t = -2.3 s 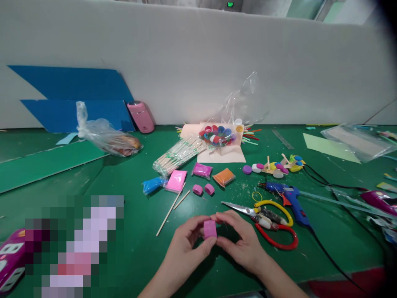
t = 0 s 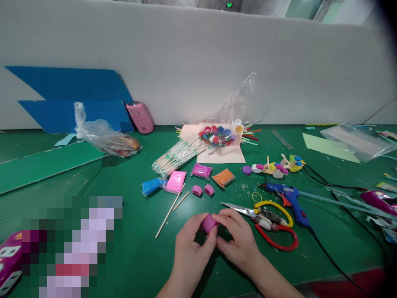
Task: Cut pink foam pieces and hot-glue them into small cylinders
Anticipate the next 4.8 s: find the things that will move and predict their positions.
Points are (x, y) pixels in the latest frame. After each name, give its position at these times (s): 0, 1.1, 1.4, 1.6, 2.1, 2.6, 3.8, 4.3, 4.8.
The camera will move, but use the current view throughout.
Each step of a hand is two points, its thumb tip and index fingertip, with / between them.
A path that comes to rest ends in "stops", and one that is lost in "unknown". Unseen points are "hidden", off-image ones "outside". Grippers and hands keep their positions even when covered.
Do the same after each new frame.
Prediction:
pink cylinder of joined caps: (209, 224) (212, 229) (212, 229) (212, 229) (201, 223) hidden (205, 215) (221, 191) (215, 185)
pink bottle cap: (209, 190) (209, 190) (209, 190) (209, 190) (209, 190) (209, 190) (211, 192) (242, 203) (224, 217)
left hand: (214, 228)/(214, 217) (214, 239)/(216, 219) (214, 239)/(216, 219) (214, 239)/(216, 219) (206, 228)/(205, 213) (207, 222)/(208, 209) (204, 221)/(207, 211) (220, 196)/(219, 186) (214, 228)/(211, 209)
right hand: (216, 233)/(212, 217) (222, 236)/(214, 219) (222, 237)/(214, 219) (222, 236)/(214, 219) (247, 225)/(241, 209) (280, 233)/(275, 215) (214, 196)/(208, 187) (240, 209)/(240, 197) (230, 211)/(219, 213)

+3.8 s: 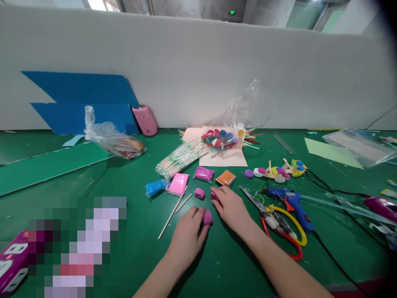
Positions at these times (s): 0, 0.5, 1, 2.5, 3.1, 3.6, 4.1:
pink cylinder of joined caps: (207, 218) (223, 194) (218, 188) stops
pink bottle cap: (213, 195) (244, 207) (227, 220) (210, 209) (209, 213) (201, 208) (204, 209)
scissors with red and yellow handles: (270, 219) (270, 219) (270, 219) (270, 219) (279, 219) (253, 251) (251, 258)
left hand: (206, 224)/(209, 213) (222, 199)/(221, 189) (217, 230)/(214, 211) (215, 214)/(211, 206) (211, 214)/(212, 208) (200, 208)/(206, 206) (204, 212)/(206, 202)
right hand: (216, 199)/(210, 189) (242, 212)/(242, 200) (233, 214)/(222, 216) (303, 225)/(299, 214) (289, 236)/(282, 217) (258, 272)/(247, 237) (259, 282)/(246, 254)

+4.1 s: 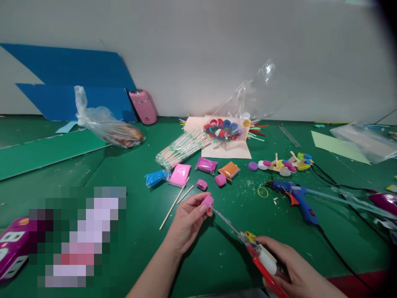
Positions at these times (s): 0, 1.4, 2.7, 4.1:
pink bottle cap: (208, 201) (210, 202) (213, 208) (213, 205)
scissors with red and yellow handles: (258, 252) (253, 255) (256, 264) (256, 252)
left hand: (207, 205)/(209, 194) (208, 204)/(214, 200) (211, 211)/(215, 208) (218, 215)/(213, 203)
right hand: (263, 274)/(250, 247) (254, 281)/(248, 270) (254, 281)/(252, 271) (255, 274)/(252, 244)

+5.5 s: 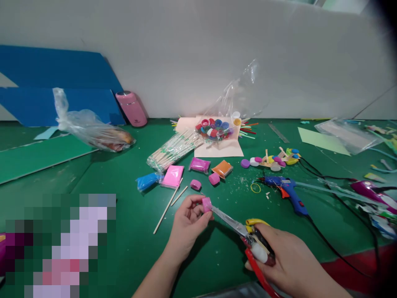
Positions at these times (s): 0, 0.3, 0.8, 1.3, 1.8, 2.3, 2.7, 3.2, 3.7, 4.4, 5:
scissors with red and yellow handles: (252, 243) (252, 241) (253, 241) (250, 241) (248, 244) (247, 242) (246, 245) (242, 245) (244, 242) (243, 244) (243, 245)
left hand: (212, 212)/(206, 199) (211, 212)/(207, 198) (208, 212)/(208, 198) (211, 213)/(207, 201) (212, 213)/(207, 201) (210, 210)/(209, 198) (209, 209)/(210, 199) (205, 206)/(204, 195) (205, 207)/(203, 195) stops
right hand: (248, 259)/(252, 241) (250, 255)/(251, 231) (252, 256)/(251, 230) (249, 256)/(250, 237) (242, 257)/(245, 237) (243, 257)/(246, 241) (244, 259)/(243, 239) (241, 264)/(241, 249) (243, 266)/(245, 244) (238, 262)/(244, 242) (240, 259)/(243, 243)

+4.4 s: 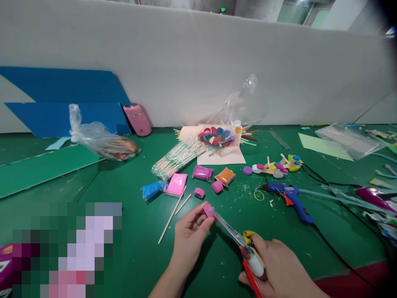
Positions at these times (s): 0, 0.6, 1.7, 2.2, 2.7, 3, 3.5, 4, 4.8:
left hand: (212, 218)/(209, 204) (212, 218)/(209, 204) (213, 224)/(208, 204) (212, 221)/(206, 203) (212, 218)/(213, 207) (215, 220)/(216, 209) (215, 221)/(215, 208) (216, 221)/(216, 209) (215, 221)/(212, 207)

